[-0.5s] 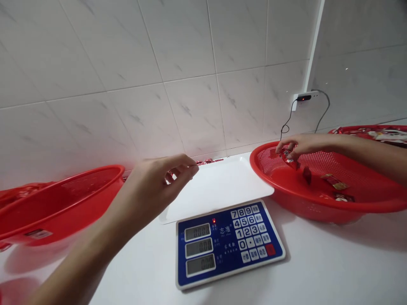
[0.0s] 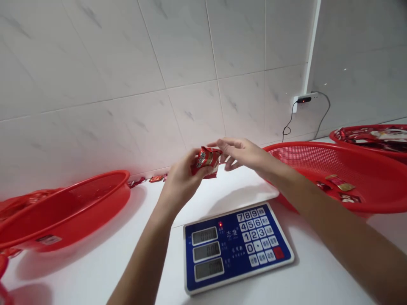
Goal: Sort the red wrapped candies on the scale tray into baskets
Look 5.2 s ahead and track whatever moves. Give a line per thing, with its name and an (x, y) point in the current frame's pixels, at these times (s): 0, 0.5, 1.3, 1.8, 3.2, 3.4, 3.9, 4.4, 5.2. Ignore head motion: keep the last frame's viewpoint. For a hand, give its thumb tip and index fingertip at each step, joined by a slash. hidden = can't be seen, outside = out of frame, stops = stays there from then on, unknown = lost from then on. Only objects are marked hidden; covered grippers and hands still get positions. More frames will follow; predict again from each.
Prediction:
large red and gold snack packet: (207, 160) (211, 172) (215, 178) (215, 177) (224, 186) (222, 186) (211, 191) stops
left hand: (214, 166)/(212, 158) (207, 172)/(204, 168) (206, 176)/(206, 171) (206, 174)/(206, 165) (210, 182)/(216, 185) (218, 199)/(224, 207) (190, 172)/(192, 176) (196, 191)/(201, 189) (213, 173)/(211, 169)
right hand: (208, 149)/(206, 153) (215, 160)/(217, 167) (212, 168)/(213, 169) (213, 168)/(213, 166) (234, 171)/(227, 171) (230, 190)/(226, 196) unknown

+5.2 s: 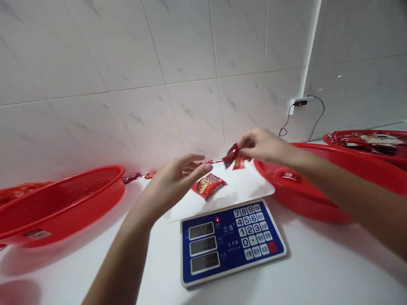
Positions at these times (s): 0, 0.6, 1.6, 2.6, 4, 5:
small dark red candy: (231, 156) (204, 161) (213, 167) (202, 168) hidden hidden
small orange-red candy: (240, 161) (228, 151) (224, 161) (234, 169) (215, 169) (218, 160)
left hand: (214, 167)/(211, 163) (205, 163)/(205, 167) (218, 178)/(219, 160) (199, 166)/(200, 176) (219, 166)/(215, 178) (218, 163)/(211, 177)
right hand: (238, 153)/(233, 156) (221, 154)/(219, 151) (210, 156)/(222, 172) (218, 150)/(216, 157) (208, 160)/(227, 173) (212, 164)/(226, 174)

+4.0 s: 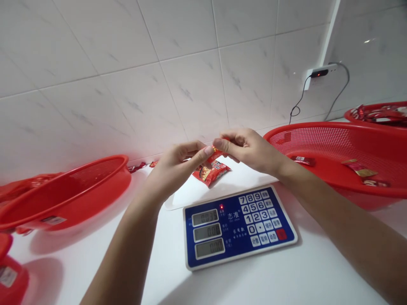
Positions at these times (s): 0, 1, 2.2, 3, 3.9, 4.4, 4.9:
small orange-red candy: (214, 152) (219, 142) (213, 161) stops
dark red packet with gold picture: hidden hidden hidden (215, 154) (212, 142) (217, 154) (208, 144)
left hand: (219, 148)/(215, 163) (218, 145)/(210, 162) (205, 152)/(199, 163) (219, 155)/(213, 168) (211, 144)/(207, 151) (215, 146)/(210, 162) (201, 142)/(201, 158)
right hand: (205, 141)/(229, 156) (211, 147)/(228, 157) (347, 183)/(329, 185) (211, 163)/(211, 149) (218, 131)/(222, 166) (216, 158)/(232, 167) (239, 131)/(240, 133)

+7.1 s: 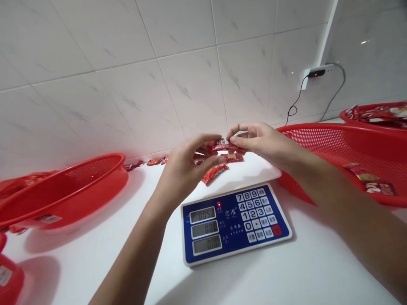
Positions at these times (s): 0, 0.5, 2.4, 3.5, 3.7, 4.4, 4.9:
red candy with white lettered label: (222, 144) (222, 146) (230, 171) stops
gold and pink candy packet: (361, 173) (361, 173) (348, 179) (216, 146) (214, 147) (211, 143) (216, 150)
maroon packet with white heart: (378, 188) (378, 188) (381, 177) (249, 163) (249, 167) (254, 157) (256, 157)
left hand: (223, 155)/(222, 141) (219, 149)/(212, 165) (208, 153)/(206, 160) (218, 154)/(213, 159) (216, 153)/(209, 159) (208, 146)/(208, 149) (218, 164)/(215, 162)
right hand: (224, 141)/(226, 141) (214, 135)/(226, 146) (352, 152)/(347, 156) (212, 157)/(222, 158) (210, 155)/(221, 157) (214, 138)/(224, 161) (223, 154)/(224, 156)

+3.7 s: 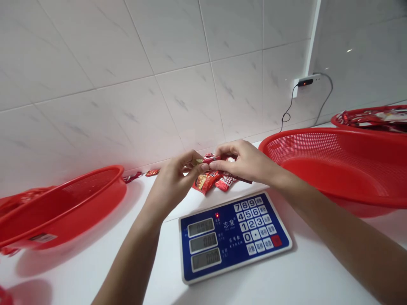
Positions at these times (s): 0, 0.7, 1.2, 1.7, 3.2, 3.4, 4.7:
gold and pink candy packet: (209, 159) (206, 156) (211, 162) (212, 167) (219, 173) stops
maroon packet with white heart: (242, 179) (245, 170) (249, 169) (247, 171) (247, 160) (242, 158) (230, 154)
left hand: (212, 164)/(206, 170) (204, 158)/(204, 160) (214, 175)/(211, 173) (218, 166)/(213, 176) (207, 162)/(205, 161) (205, 161)/(204, 161) (209, 166)/(212, 169)
right hand: (206, 166)/(217, 168) (209, 150)/(220, 172) (219, 165)/(220, 166) (213, 165)/(222, 166) (219, 147)/(223, 150) (220, 143)/(222, 151) (230, 152)/(223, 145)

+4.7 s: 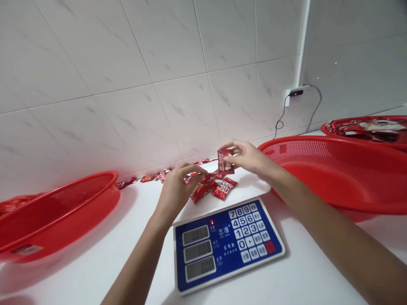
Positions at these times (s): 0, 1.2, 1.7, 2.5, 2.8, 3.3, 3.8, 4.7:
red candy with white lettered label: (224, 188) (179, 151) (176, 150) (186, 153) (184, 150) (178, 145) (201, 150) (299, 183)
maroon packet with white heart: (226, 162) (226, 186) (227, 189) (236, 173) (235, 147) (229, 157) (239, 186) (239, 186)
left hand: (205, 174)/(208, 176) (175, 157)/(164, 153) (181, 158)/(181, 163) (189, 161)/(188, 163) (188, 159)/(185, 162) (184, 156)/(179, 157) (202, 163)/(198, 161) (228, 185)/(219, 159)
right hand: (225, 159)/(219, 152) (224, 171)/(218, 163) (222, 172)/(220, 162) (239, 170)/(228, 158) (245, 145)/(232, 132) (237, 155)/(225, 141) (214, 148)/(208, 136) (297, 126)/(294, 117)

